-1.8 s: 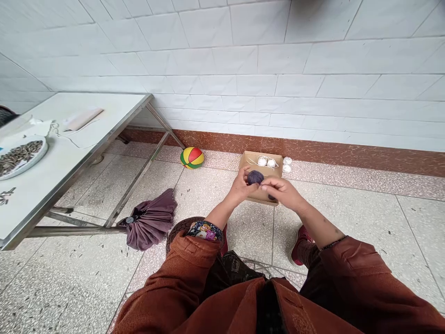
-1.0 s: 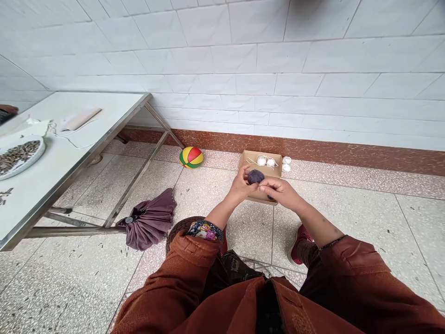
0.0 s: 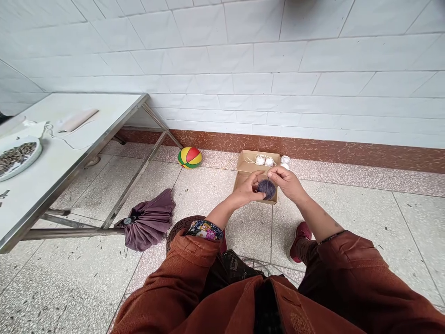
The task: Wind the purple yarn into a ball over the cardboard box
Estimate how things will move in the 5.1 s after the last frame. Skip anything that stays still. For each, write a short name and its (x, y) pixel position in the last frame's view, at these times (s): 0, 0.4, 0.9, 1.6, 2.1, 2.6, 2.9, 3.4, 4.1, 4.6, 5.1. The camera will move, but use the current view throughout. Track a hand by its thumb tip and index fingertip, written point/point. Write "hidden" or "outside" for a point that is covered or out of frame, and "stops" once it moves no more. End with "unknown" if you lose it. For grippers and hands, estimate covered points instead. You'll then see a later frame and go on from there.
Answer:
large purple yarn ball: (266, 189) (256, 172) (272, 171) (259, 183) (259, 203) (238, 194) (239, 203) (249, 215) (272, 209) (270, 200) (259, 223)
left hand: (267, 195)/(265, 171) (260, 178)/(253, 161) (273, 176)/(273, 164) (262, 185)/(260, 173) (256, 203)/(259, 185) (238, 196)/(241, 188) (241, 206)/(244, 197) (245, 217)/(251, 203) (279, 218)/(272, 194) (280, 207)/(270, 190) (260, 238)/(254, 202)
right hand: (267, 173)/(267, 178) (263, 186)/(262, 189) (277, 174)/(278, 180) (266, 197)/(266, 200) (259, 190)/(261, 193) (250, 214)/(253, 218) (242, 210)/(243, 211) (254, 208)/(256, 212) (271, 193)/(271, 197) (278, 223)/(273, 223) (255, 202)/(257, 204)

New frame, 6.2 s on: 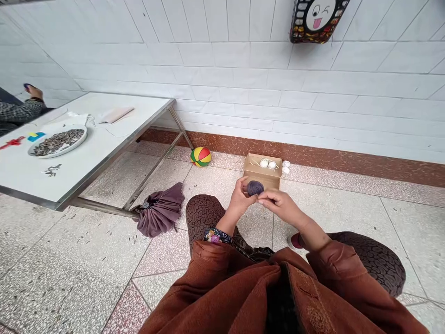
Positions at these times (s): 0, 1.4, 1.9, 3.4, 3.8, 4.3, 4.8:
large purple yarn ball: (255, 189) (259, 193) (267, 198) (263, 198) (277, 212) (258, 197) (261, 199)
left hand: (260, 196)/(250, 177) (262, 198)/(254, 183) (268, 206)/(266, 187) (266, 202)/(262, 188) (278, 217)/(275, 202) (261, 202)/(257, 192) (263, 205)/(262, 193)
right hand: (258, 200)/(258, 203) (265, 213)/(262, 216) (270, 197)/(270, 202) (269, 216)/(268, 219) (276, 195)/(277, 199) (265, 219)/(265, 223) (266, 209)/(266, 215)

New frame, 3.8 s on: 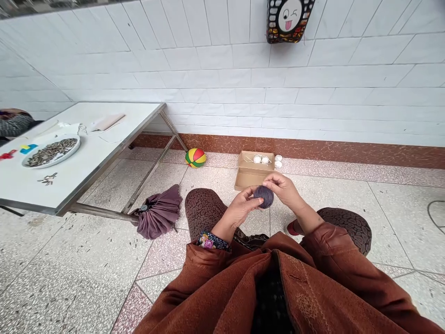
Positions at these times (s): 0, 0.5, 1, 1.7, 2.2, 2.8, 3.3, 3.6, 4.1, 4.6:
large purple yarn ball: (264, 197) (247, 186) (249, 187) (245, 186) (256, 194) (256, 196) (244, 187) (253, 194) (252, 191) (243, 190)
left hand: (264, 200)/(262, 189) (250, 189)/(246, 182) (251, 192)/(251, 182) (245, 190)/(247, 181) (253, 198)/(255, 181) (254, 200)/(254, 182) (246, 190)/(245, 180) (255, 199)/(257, 185) (246, 190)/(255, 180) (249, 188)/(246, 184)
right hand: (262, 182)/(264, 186) (254, 204)/(255, 209) (256, 197)/(257, 203) (252, 196)/(254, 202) (256, 182)/(257, 188) (257, 185)/(257, 189) (255, 201)/(256, 207) (255, 191)/(255, 194) (260, 191)/(259, 194) (256, 200)/(256, 203)

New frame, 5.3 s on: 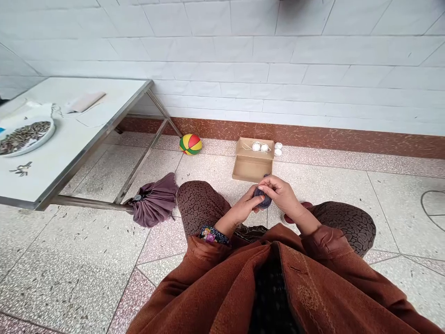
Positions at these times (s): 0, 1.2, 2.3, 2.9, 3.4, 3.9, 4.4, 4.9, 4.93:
large purple yarn ball: (263, 197) hidden (260, 200) (253, 193) (247, 187) (257, 182) (250, 167) (257, 180) (254, 175)
right hand: (259, 186)/(259, 187) (252, 205)/(250, 208) (259, 185)/(260, 189) (255, 185)/(254, 188) (255, 197)/(253, 200) (256, 165)/(257, 169) (256, 185)/(256, 189) (263, 167)/(262, 174) (261, 170)/(260, 177)

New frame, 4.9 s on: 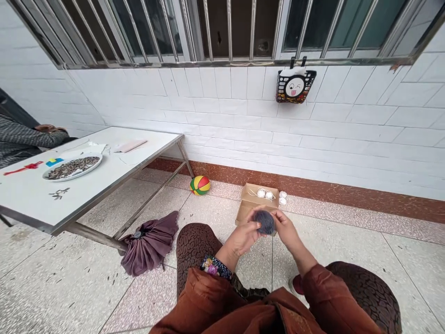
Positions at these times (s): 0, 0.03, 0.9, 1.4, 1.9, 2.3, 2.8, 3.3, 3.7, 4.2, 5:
large purple yarn ball: (263, 223) (261, 218) (254, 218) (265, 230) (262, 232) (257, 225) (263, 234) (255, 227) (262, 240) (264, 240) (257, 234)
left hand: (262, 221)/(265, 205) (261, 218)/(263, 205) (258, 219)/(256, 211) (262, 232)/(266, 215) (264, 236)/(265, 220) (260, 229)/(260, 218) (261, 236)/(266, 220) (260, 231)/(258, 223) (263, 240)/(268, 223) (261, 240)/(268, 223) (262, 242)/(260, 224)
right hand: (269, 211)/(268, 218) (267, 214)/(267, 221) (261, 237)/(263, 243) (266, 222)/(267, 228) (265, 221)/(265, 224) (263, 239)/(263, 244) (265, 220)/(267, 225) (259, 237)/(259, 241) (263, 223)/(264, 228) (265, 225)/(265, 229) (261, 229)/(261, 232)

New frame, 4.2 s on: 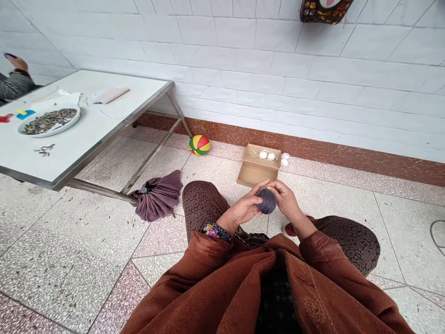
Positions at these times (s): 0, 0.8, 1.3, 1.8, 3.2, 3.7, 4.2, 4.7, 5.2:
large purple yarn ball: (266, 200) (259, 195) (253, 187) (264, 196) (254, 192) (256, 193) (262, 199) (251, 195) (250, 192)
left hand: (264, 201)/(271, 185) (264, 202)/(262, 186) (260, 190)/(254, 182) (263, 195)/(267, 183) (258, 198)/(254, 186) (257, 196)/(254, 183) (261, 204)/(258, 184) (257, 200)/(253, 189) (253, 196)/(251, 185)
right hand: (267, 187)/(267, 191) (264, 190)/(263, 194) (258, 204)/(258, 208) (268, 187)/(267, 191) (261, 198)/(261, 201) (259, 200)/(258, 203) (262, 184)/(263, 190) (255, 195)/(256, 200) (254, 209)/(255, 214)

